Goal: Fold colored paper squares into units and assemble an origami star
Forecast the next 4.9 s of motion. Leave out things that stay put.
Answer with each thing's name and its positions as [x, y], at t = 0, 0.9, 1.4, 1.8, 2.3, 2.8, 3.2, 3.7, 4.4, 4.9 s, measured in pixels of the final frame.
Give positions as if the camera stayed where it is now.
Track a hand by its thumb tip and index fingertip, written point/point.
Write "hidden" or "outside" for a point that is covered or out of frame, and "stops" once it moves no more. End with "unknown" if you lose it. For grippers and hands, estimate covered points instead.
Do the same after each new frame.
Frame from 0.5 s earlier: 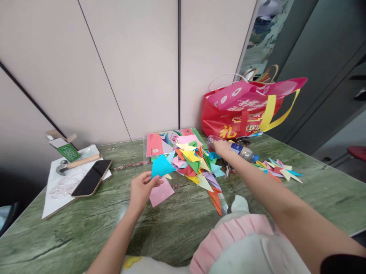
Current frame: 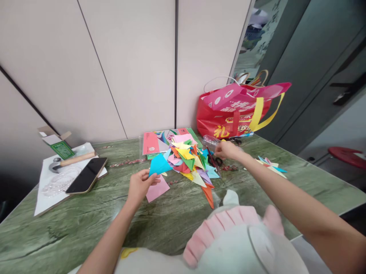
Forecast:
blue folded paper: [160, 165] [155, 165] [154, 166] [151, 163] [146, 162] [154, 164] [161, 165] [164, 171] [167, 175] [167, 175]
red pencil: [212, 156] [243, 139] [242, 143] [242, 149] [240, 160] [189, 170] [189, 174] [188, 178] [185, 182] [184, 185]
multicolored origami star: [263, 164] [263, 164] [250, 160] [237, 157] [218, 153] [166, 203] [169, 203] stops
left hand: [159, 173]/[157, 173] [155, 172]/[150, 163] [154, 172]/[154, 169] [153, 171]/[153, 168] [150, 172]/[149, 166] [161, 185]/[158, 170] [166, 195]/[166, 174] [169, 203]/[167, 181] [168, 201]/[171, 184] [167, 203]/[172, 183]
right hand: [217, 153]/[219, 156] [248, 142]/[246, 144] unknown

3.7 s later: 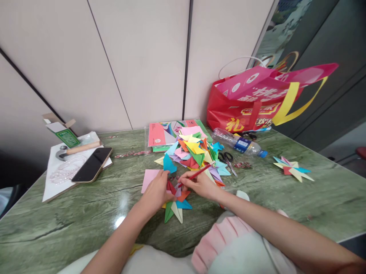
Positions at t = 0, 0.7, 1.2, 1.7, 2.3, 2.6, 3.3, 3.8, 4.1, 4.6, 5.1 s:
red pencil: [196, 174] [192, 178] [191, 180] [191, 179] stops
right hand: [181, 181]/[180, 184] [180, 185]/[175, 187] [178, 186]/[174, 189] stops

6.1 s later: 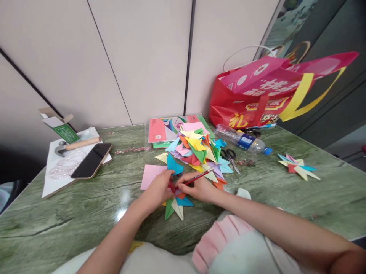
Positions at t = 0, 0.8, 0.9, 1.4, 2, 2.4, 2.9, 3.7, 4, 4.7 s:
blue folded paper: [174, 165] [171, 162] [165, 158] [162, 158] [170, 164] [169, 159] stops
red pencil: [196, 177] [199, 168] [198, 172] [188, 195] [225, 185] [219, 185] stops
multicolored origami star: [176, 199] [176, 196] [175, 196] [176, 197] [173, 182] stops
left hand: [173, 193]/[177, 177] [173, 192]/[173, 171] [171, 190]/[170, 168] [171, 188]/[168, 167] [174, 176]/[173, 174] [175, 174]/[172, 168] stops
right hand: [180, 186]/[177, 189] [183, 173]/[181, 175] [184, 172]/[180, 173] [179, 198]/[179, 183] [196, 168]/[189, 162] [189, 178]/[184, 177] stops

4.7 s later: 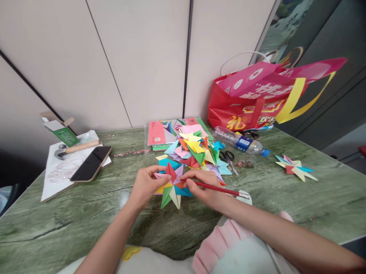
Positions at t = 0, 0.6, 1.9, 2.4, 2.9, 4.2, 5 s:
red pencil: [216, 188] [213, 189] [217, 190] [217, 193] [215, 194] [217, 194] [220, 194]

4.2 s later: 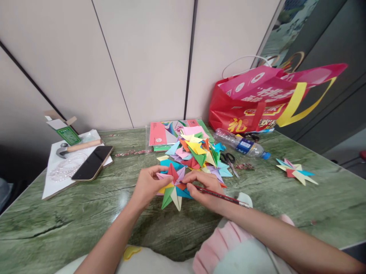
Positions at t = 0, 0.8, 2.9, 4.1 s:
red pencil: [218, 196] [222, 196] hidden [285, 173]
multicolored origami star: [174, 186] [175, 185] [269, 168] [269, 168]
left hand: [176, 177]/[172, 171] [176, 178]/[172, 171] [168, 166]/[166, 164] [166, 166]/[165, 165]

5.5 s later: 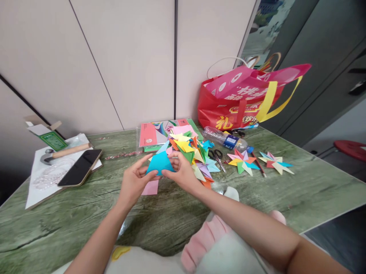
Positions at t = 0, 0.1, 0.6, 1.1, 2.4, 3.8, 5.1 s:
blue folded paper: [160, 164] [160, 164] [162, 164] [159, 163] [163, 167] [165, 178] [162, 187]
left hand: [160, 171]/[152, 153] [161, 172]/[154, 156] [161, 173]/[157, 161] [159, 174]/[156, 161] [160, 172]/[159, 169] [161, 173]/[161, 169] [160, 171]/[157, 169]
right hand: [163, 172]/[168, 159] [163, 172]/[167, 157] [161, 176]/[162, 160] [165, 173]/[164, 160] [164, 169]/[160, 163] [163, 168]/[162, 165] [159, 178]/[161, 173]

